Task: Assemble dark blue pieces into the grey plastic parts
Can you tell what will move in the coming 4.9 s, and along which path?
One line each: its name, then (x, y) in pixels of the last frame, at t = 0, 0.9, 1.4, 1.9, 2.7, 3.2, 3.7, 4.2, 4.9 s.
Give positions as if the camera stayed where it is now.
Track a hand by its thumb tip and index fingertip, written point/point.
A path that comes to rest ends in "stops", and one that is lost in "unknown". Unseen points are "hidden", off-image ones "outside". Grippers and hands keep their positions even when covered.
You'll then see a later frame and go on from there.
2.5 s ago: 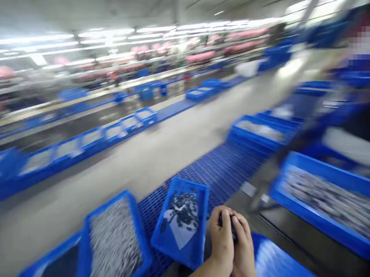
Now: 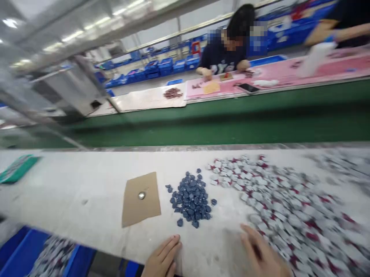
grey and maroon plastic part: hidden (166, 238) (137, 219) (116, 206) (120, 203) (116, 212) (110, 203) stops
dark blue plastic piece: hidden hidden hidden hidden (146, 216) (132, 210) (132, 199) (135, 196) (127, 195)
left hand: (173, 261)/(183, 246) (126, 244)/(146, 232) unknown
right hand: (241, 236)/(242, 225) (160, 238)/(165, 232) (156, 227)/(159, 219) (165, 218)/(166, 225) (141, 217)/(148, 210) (128, 212)/(132, 208) (127, 201)/(133, 196) (133, 198)/(135, 195) (127, 197)/(127, 193)

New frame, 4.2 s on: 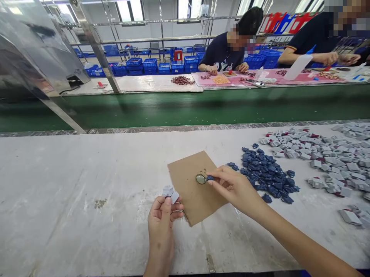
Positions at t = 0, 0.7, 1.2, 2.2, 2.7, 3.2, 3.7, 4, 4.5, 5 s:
grey and maroon plastic part: (171, 195) (175, 197) (185, 208) (153, 228) hidden hidden hidden hidden hidden hidden
grey and maroon plastic part: hidden hidden hidden outside outside (310, 268) (213, 220) (195, 214) (187, 215) (178, 208)
dark blue plastic piece: (210, 178) (202, 175) (198, 197) (165, 222) hidden hidden hidden hidden hidden hidden
dark blue plastic piece: hidden hidden hidden hidden hidden hidden hidden hidden (246, 178) (215, 198)
left hand: (170, 195)/(170, 201) (175, 199)/(177, 199) (189, 210)/(184, 203) (172, 208)/(173, 205) unknown
right hand: (210, 180)/(203, 177) (205, 178)/(198, 173) (205, 200)/(195, 193) (228, 212)/(216, 194) (345, 206)/(359, 201) (272, 248)/(262, 227) (269, 188)/(268, 169) (274, 187)/(269, 178) (246, 182)/(240, 169) (212, 203)/(209, 199)

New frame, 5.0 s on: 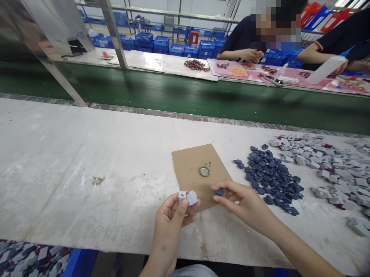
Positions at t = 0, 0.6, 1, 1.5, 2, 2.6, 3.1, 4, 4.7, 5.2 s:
grey and maroon plastic part: (188, 198) (182, 198) (178, 199) (179, 197) (177, 179) (173, 179) (179, 189) (196, 196) hidden hidden
grey and maroon plastic part: hidden hidden hidden hidden hidden hidden hidden hidden (364, 220) (277, 230)
dark blue plastic piece: (219, 192) (212, 168) (211, 174) (213, 171) (194, 204) (211, 168) (207, 172) (200, 191) hidden hidden
left hand: (188, 196)/(191, 194) (188, 201)/(184, 197) (176, 199)/(178, 199) (178, 196)/(178, 191) (181, 184)/(175, 181) (177, 182)/(172, 181) (185, 191)/(180, 188) (193, 199)/(188, 194) unknown
right hand: (215, 196)/(212, 192) (208, 170)/(206, 167) (210, 177)/(207, 173) (213, 174)/(207, 172) (195, 211)/(183, 189) (214, 171)/(208, 166) (211, 176)/(204, 168) (204, 195)/(194, 192) (352, 218)/(362, 216) (291, 234)/(273, 223)

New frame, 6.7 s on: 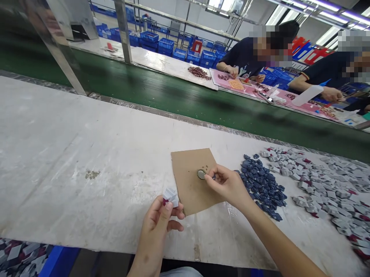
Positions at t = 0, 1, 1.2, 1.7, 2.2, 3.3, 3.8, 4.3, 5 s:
grey and maroon plastic part: (171, 197) (170, 197) (170, 196) (174, 197) (178, 208) hidden hidden hidden hidden
grey and maroon plastic part: hidden hidden hidden hidden hidden hidden (348, 225) (324, 217) (202, 195)
dark blue plastic piece: (214, 177) (212, 170) (211, 170) (200, 173) (195, 195) hidden hidden hidden hidden
left hand: (173, 198)/(178, 198) (173, 199)/(178, 199) (172, 198)/(178, 198) (177, 198)/(178, 196) (187, 209)/(182, 201) unknown
right hand: (207, 177)/(212, 183) (209, 171)/(206, 166) (208, 172)/(206, 168) (205, 173)/(197, 171) (201, 200)/(198, 197) (322, 207)/(345, 202) (336, 218)/(340, 213) (326, 223)/(329, 214) (274, 200)/(273, 197)

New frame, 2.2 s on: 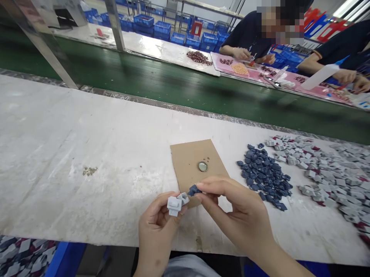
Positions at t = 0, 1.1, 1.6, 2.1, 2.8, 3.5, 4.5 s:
grey and maroon plastic part: hidden hidden (357, 213) (335, 208) (202, 189) (178, 198) (178, 197)
dark blue plastic piece: hidden hidden hidden hidden hidden (242, 171) (203, 165)
right hand: (201, 195)/(198, 193) (332, 197)/(359, 191) (345, 207)/(349, 202) (336, 214)/(341, 205) (279, 190)/(277, 187) (242, 172)/(236, 166) (209, 165)/(200, 162)

